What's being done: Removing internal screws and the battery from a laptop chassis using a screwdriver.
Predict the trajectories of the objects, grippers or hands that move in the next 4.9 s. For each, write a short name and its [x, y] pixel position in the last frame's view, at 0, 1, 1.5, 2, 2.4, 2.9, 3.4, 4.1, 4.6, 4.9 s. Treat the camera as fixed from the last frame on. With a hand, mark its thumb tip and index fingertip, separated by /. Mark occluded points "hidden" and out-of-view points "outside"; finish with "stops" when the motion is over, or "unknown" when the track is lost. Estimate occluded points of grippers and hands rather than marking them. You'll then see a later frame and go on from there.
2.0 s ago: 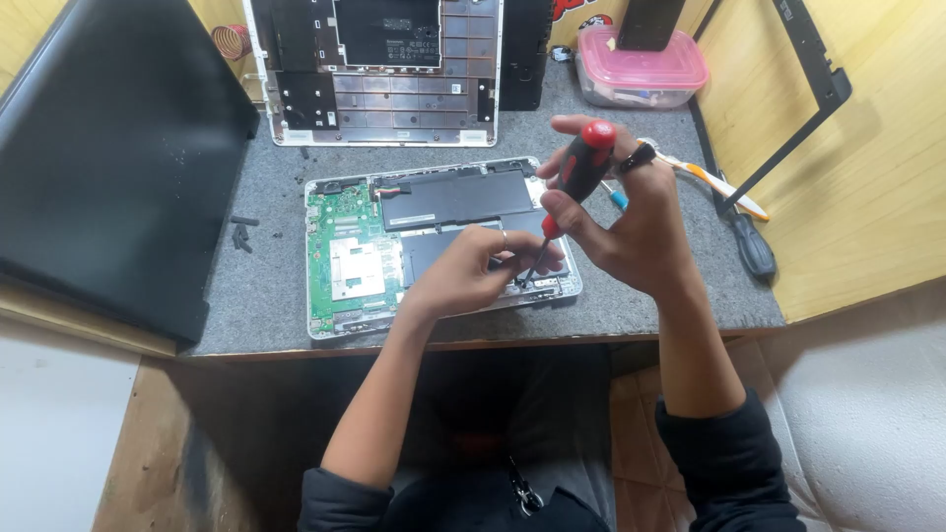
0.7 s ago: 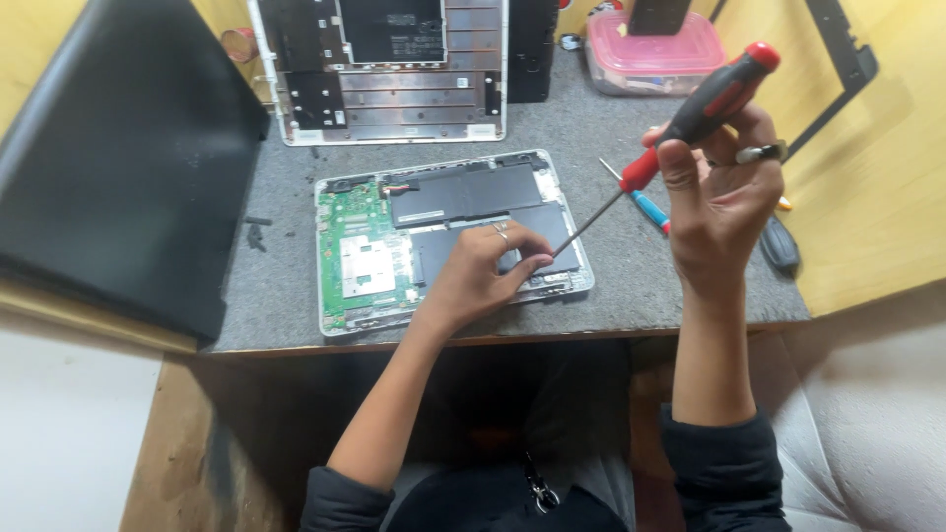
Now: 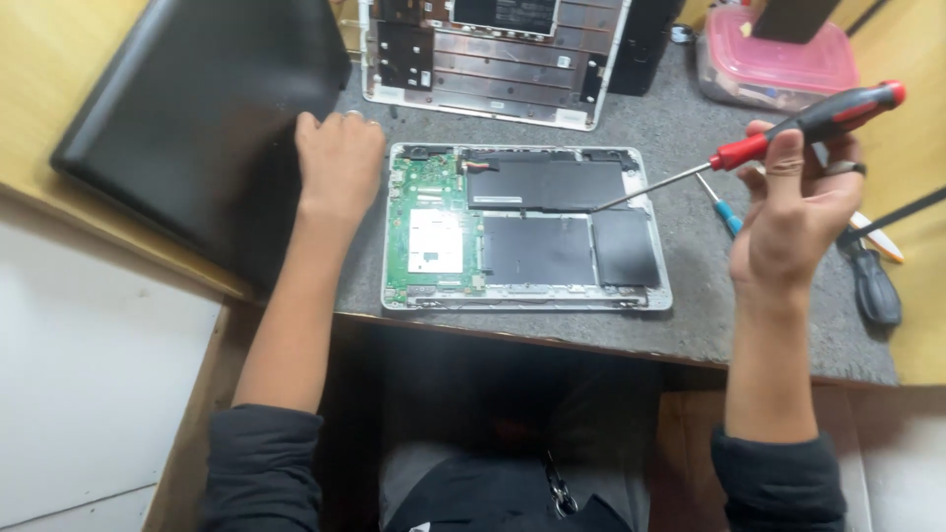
red and black screwdriver: [776, 140] [629, 20] [652, 22] [651, 23] [656, 23] [658, 19] [622, 22] [628, 19] [633, 14] [627, 20]
left hand: [353, 149]/[370, 155] [533, 131]/[547, 130] [537, 147]/[561, 135] [539, 161]/[562, 142] [540, 160]/[561, 143] [540, 160]/[559, 142] [591, 116]/[608, 113] [587, 119]/[574, 114] [611, 131]/[578, 117] [595, 126]/[594, 122]
right hand: [790, 131]/[811, 118] [615, 22]/outside [638, 24]/outside [640, 23]/outside [642, 26]/outside [645, 21]/outside [608, 33]/[620, 20] [614, 4]/outside [649, 1]/outside outside

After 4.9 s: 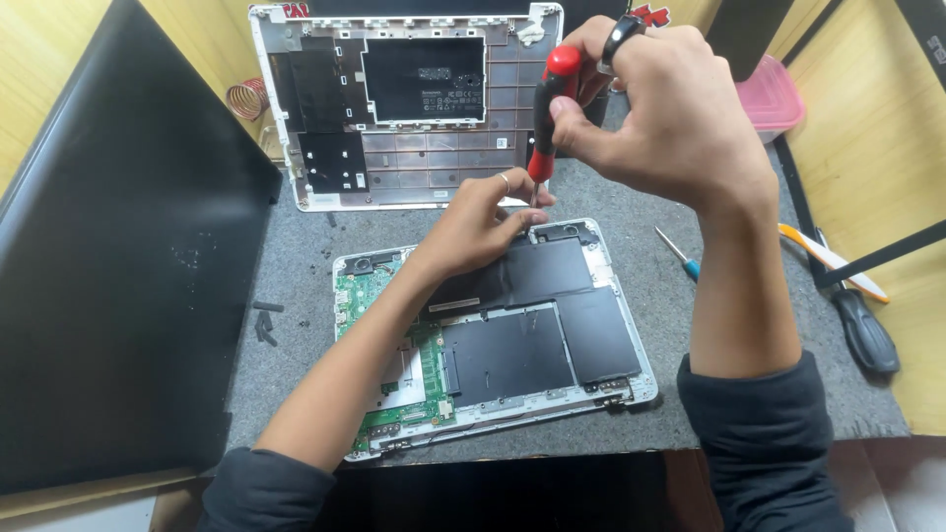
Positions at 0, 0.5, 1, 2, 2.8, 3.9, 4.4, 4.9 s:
red and black screwdriver: [550, 126] [539, 135] [514, 138] [518, 124] [578, 78] [446, 152] [447, 157] [451, 149]
left hand: [543, 213]/[540, 208] [559, 218]/[520, 205] [559, 229]/[533, 212] [544, 225]/[516, 232] [501, 209]/[500, 206] [332, 230]/[324, 226] [407, 248]/[413, 252] [404, 240]/[414, 248]
right hand: [558, 106]/[577, 87] [545, 135]/[561, 83] [491, 153]/[520, 94] [470, 154]/[513, 92] [537, 57]/[581, 29] [431, 151]/[465, 140] [431, 148]/[467, 125] [435, 138]/[473, 124]

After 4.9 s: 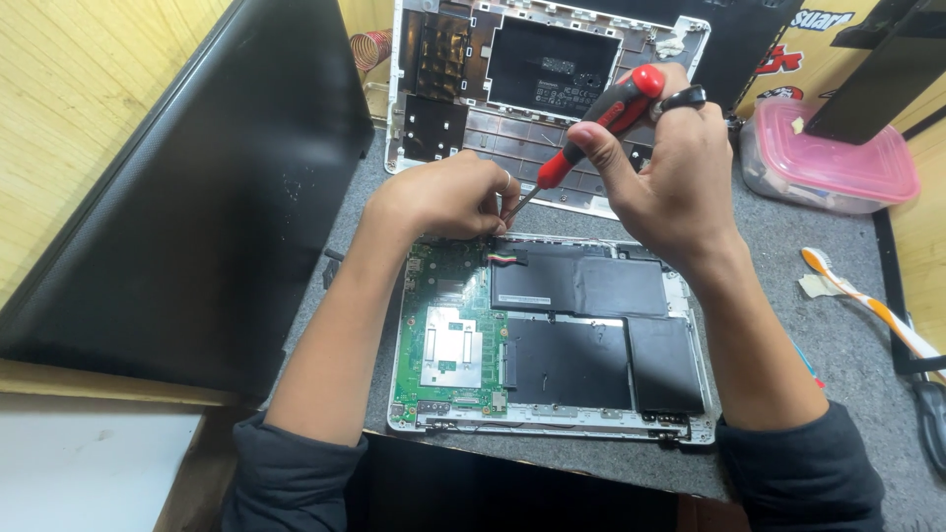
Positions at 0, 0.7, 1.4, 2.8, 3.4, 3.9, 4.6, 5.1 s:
red and black screwdriver: [584, 140] [586, 143] [580, 141] [576, 141] [526, 125] [533, 129] [539, 125] [553, 146]
left hand: [493, 222]/[501, 232] [492, 226]/[498, 234] [497, 232]/[494, 237] [485, 229]/[487, 239] [500, 215]/[513, 222] [503, 218]/[510, 225] [507, 216]/[515, 218] [516, 220]/[536, 219]
right hand: [576, 125]/[611, 120] [576, 131]/[616, 124] [570, 138]/[609, 107] [562, 143]/[590, 125] [520, 139]/[529, 90] [531, 75]/[575, 86] [574, 135]/[537, 36] [528, 110]/[513, 48]

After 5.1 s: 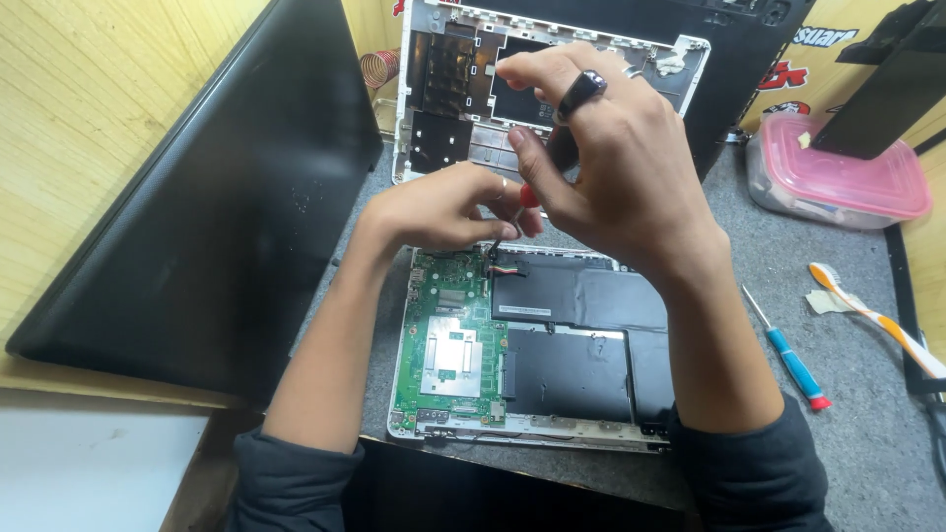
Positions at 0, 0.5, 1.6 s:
red and black screwdriver: [547, 166] [513, 149] [574, 124]
left hand: [516, 235]/[536, 234] [523, 246]/[492, 216] [490, 254]/[497, 223]
right hand: [522, 132]/[507, 73] [485, 138]/[528, 85] [556, 81]/[612, 68]

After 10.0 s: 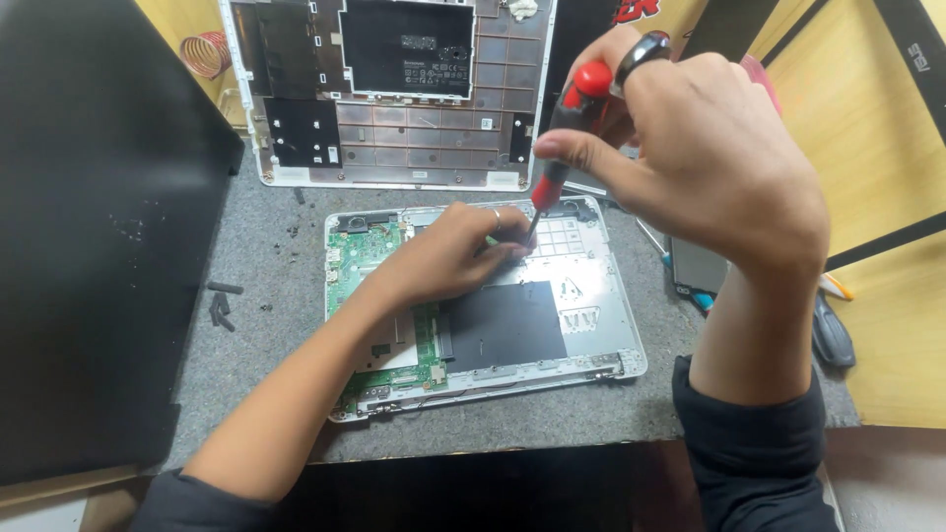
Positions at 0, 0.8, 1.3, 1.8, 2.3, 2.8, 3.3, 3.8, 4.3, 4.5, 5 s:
red and black screwdriver: [565, 140] [563, 152] [577, 174] [569, 156] [587, 173] [587, 178] [580, 180] [618, 158] [638, 145] [635, 148] [622, 151]
left hand: [519, 251]/[522, 252] [514, 253]/[506, 248] [526, 252]/[542, 240] [540, 254]/[516, 243] [533, 246]/[554, 246] [551, 237]/[566, 238] [566, 261]/[547, 240] [518, 267]/[518, 264] [373, 163]/[376, 164] [344, 158]/[349, 166] [352, 179]/[343, 184]
right hand: [535, 143]/[597, 111] [543, 152]/[662, 177] [579, 109]/[602, 147] [545, 180]/[534, 117] [587, 176]/[556, 115] [584, 170]/[561, 102] [580, 165]/[582, 124] [627, 134]/[619, 93] [639, 110]/[656, 73] [645, 107]/[652, 76] [627, 114]/[637, 78]

